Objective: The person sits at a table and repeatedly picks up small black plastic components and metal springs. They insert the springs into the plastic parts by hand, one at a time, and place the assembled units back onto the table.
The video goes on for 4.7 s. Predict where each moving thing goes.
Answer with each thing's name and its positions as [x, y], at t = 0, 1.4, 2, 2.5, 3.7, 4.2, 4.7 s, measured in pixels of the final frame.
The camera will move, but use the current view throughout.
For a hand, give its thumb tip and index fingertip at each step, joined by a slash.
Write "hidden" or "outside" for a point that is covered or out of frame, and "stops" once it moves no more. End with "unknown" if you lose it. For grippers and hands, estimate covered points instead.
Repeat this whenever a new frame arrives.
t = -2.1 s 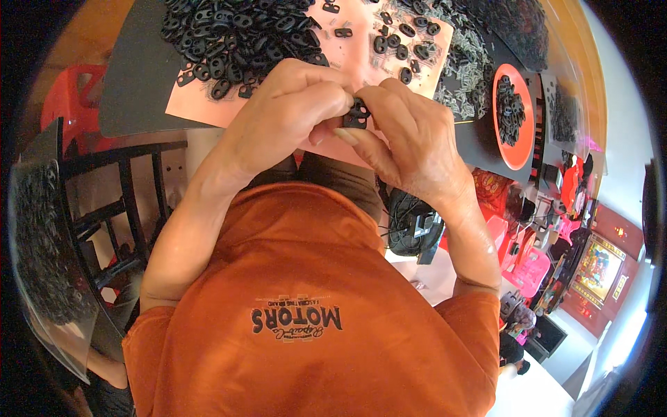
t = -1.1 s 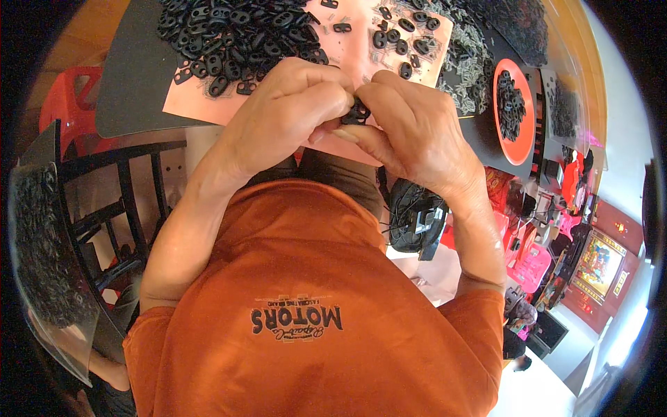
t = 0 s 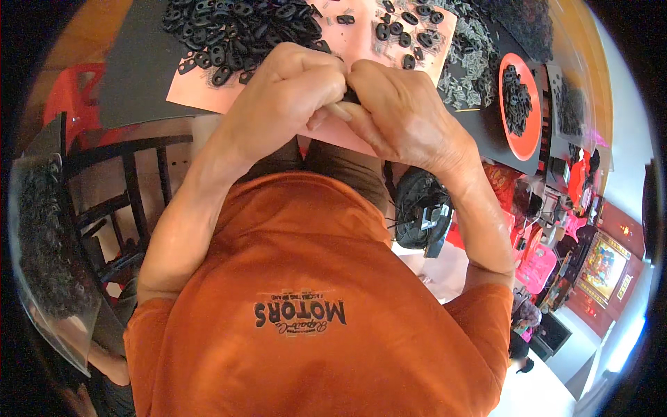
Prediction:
black oval cord lock assembly: [350, 96] [363, 113] [369, 114] [374, 132] [366, 127] [484, 104] [526, 100]
left hand: [336, 85]/[308, 110] [347, 96]/[338, 130] [361, 98]/[346, 130] [366, 109]/[349, 142] [351, 111]/[337, 144] [359, 106]/[340, 133] [336, 81]/[320, 104]
right hand: [332, 116]/[357, 94] [345, 137]/[370, 110] [406, 114]/[390, 100] [371, 149]/[373, 117] [410, 119]/[381, 113] [507, 111]/[493, 119] [527, 107]/[530, 101]

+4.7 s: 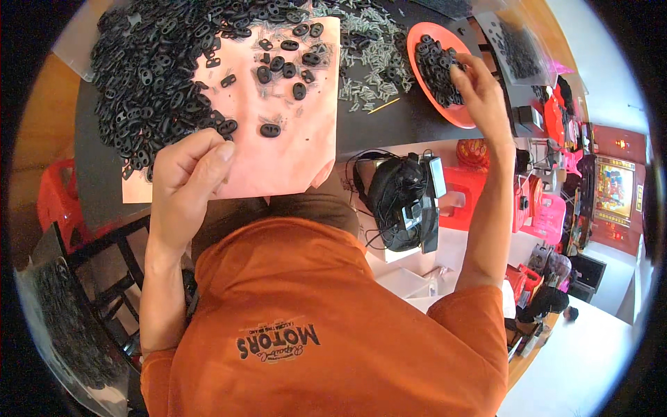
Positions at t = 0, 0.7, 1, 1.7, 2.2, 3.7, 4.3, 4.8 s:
flat black two-hole cord lock insert: [228, 80] [228, 80] [228, 80] [228, 80] hidden [246, 145] stops
right hand: [457, 72]/[460, 63] [399, 64]/[399, 55] [371, 71]/[372, 63] [302, 82]/[299, 71] [239, 82]/[241, 73] [249, 147]/[249, 140] [212, 69]/[216, 60] [232, 56]/[234, 52]

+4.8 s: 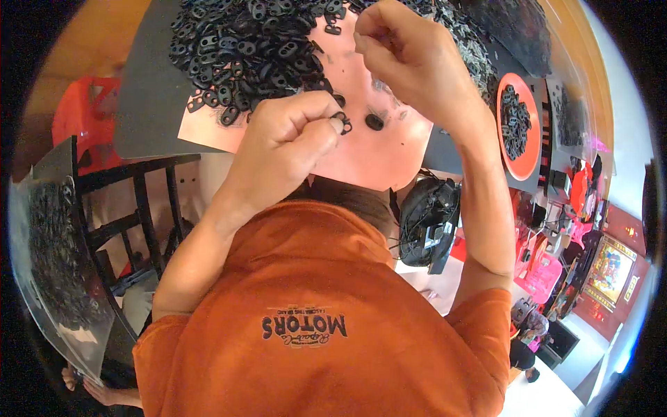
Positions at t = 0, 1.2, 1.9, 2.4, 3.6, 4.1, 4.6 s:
flat black two-hole cord lock insert: [342, 123] [343, 105] [345, 115] [354, 111] hidden [350, 127] [354, 134]
left hand: [335, 124]/[320, 144] [332, 112]/[324, 137] [336, 116]/[339, 132] [340, 119]/[344, 135] [347, 123]/[353, 128] [336, 128]/[338, 142] [334, 134]/[333, 149]
right hand: [376, 36]/[380, 34] [357, 93]/[351, 102] [343, 107]/[350, 115] [358, 116]/[358, 113] [364, 115]/[365, 115] [359, 122]/[358, 120] [358, 31]/[340, 13]

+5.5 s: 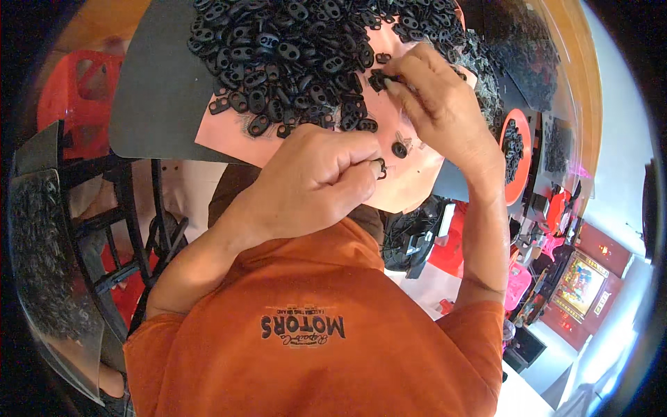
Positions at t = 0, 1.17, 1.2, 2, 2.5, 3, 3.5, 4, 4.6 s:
flat black two-hole cord lock insert: [380, 169] [379, 162] [380, 162] [377, 155] [376, 161] [374, 168] [372, 166] [376, 167] [378, 167]
small metal spring: hidden hidden hidden [386, 149] [384, 155] [383, 161] [383, 161] [387, 164] [389, 165]
black oval cord lock housing: hidden [377, 57] [378, 57] [383, 136] [379, 143] [380, 154] [397, 159] [398, 164] [399, 164]
left hand: [372, 170]/[361, 180] [370, 164]/[359, 173] [370, 163]/[359, 172] [365, 152]/[363, 169] [365, 160]/[364, 174] [362, 163]/[359, 178] [365, 157]/[352, 180] [371, 162]/[352, 181] [368, 168]/[352, 179]
right hand: [398, 85]/[394, 72] [381, 66]/[393, 65] [381, 68]/[396, 72] [396, 130]/[379, 131] [393, 147]/[377, 142] [388, 151]/[377, 156] [411, 138]/[398, 162] [408, 147]/[398, 168] [406, 155]/[399, 170]

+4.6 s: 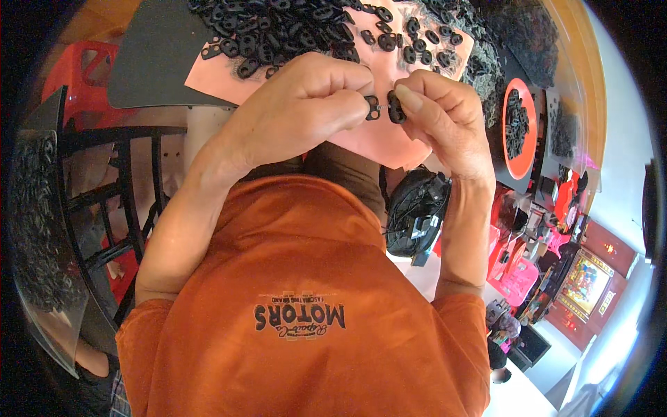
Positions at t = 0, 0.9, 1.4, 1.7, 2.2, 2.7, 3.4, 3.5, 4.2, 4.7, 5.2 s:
flat black two-hole cord lock insert: [372, 107] [372, 107] [376, 92] [378, 89] [378, 111] [375, 110] [374, 116] [373, 115] [379, 103] [372, 105] [372, 100]
black oval cord lock housing: [395, 106] [385, 105] [383, 85] [385, 84] [385, 105] [381, 103] [380, 106] [379, 105] [384, 100] [379, 101] [377, 99]
left hand: [361, 107]/[345, 122] [368, 108]/[349, 125] [370, 93]/[356, 116] [365, 83]/[364, 109] [372, 93]/[353, 123] [369, 88]/[350, 119] [371, 95]/[357, 120] [370, 93]/[356, 120] [368, 90]/[354, 115] [362, 87]/[351, 116] [361, 94]/[360, 107]
right hand: [402, 94]/[395, 114] [387, 89]/[385, 109] [378, 87]/[387, 80] [353, 108]/[382, 70] [352, 132]/[383, 92] [352, 126]/[387, 101] [349, 140]/[385, 104] [352, 136]/[383, 100] [373, 116]/[371, 117] [375, 116]/[375, 124] [386, 110]/[377, 113]

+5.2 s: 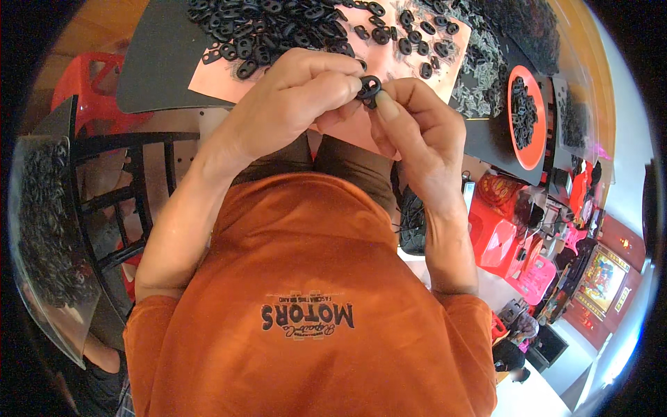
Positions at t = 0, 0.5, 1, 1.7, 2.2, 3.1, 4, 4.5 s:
flat black two-hole cord lock insert: [365, 92] [362, 95] [361, 93] [365, 97] [360, 106] [363, 115] [361, 101] [364, 107]
black oval cord lock housing: [370, 91] [368, 93] [368, 91] [372, 96] [367, 103] [362, 106] [362, 97] [366, 97]
left hand: [353, 86]/[355, 100] [348, 82]/[339, 113] [351, 81]/[351, 110] [356, 92]/[355, 112] [347, 95]/[335, 122] [353, 91]/[337, 121] [350, 93]/[324, 118] [351, 90]/[322, 118]
right hand: [380, 100]/[372, 104] [377, 104]/[367, 106] [377, 102]/[365, 104] [376, 111]/[370, 119] [365, 119]/[359, 127] [347, 131]/[374, 98] [339, 125]/[374, 106] [361, 122]/[377, 91]

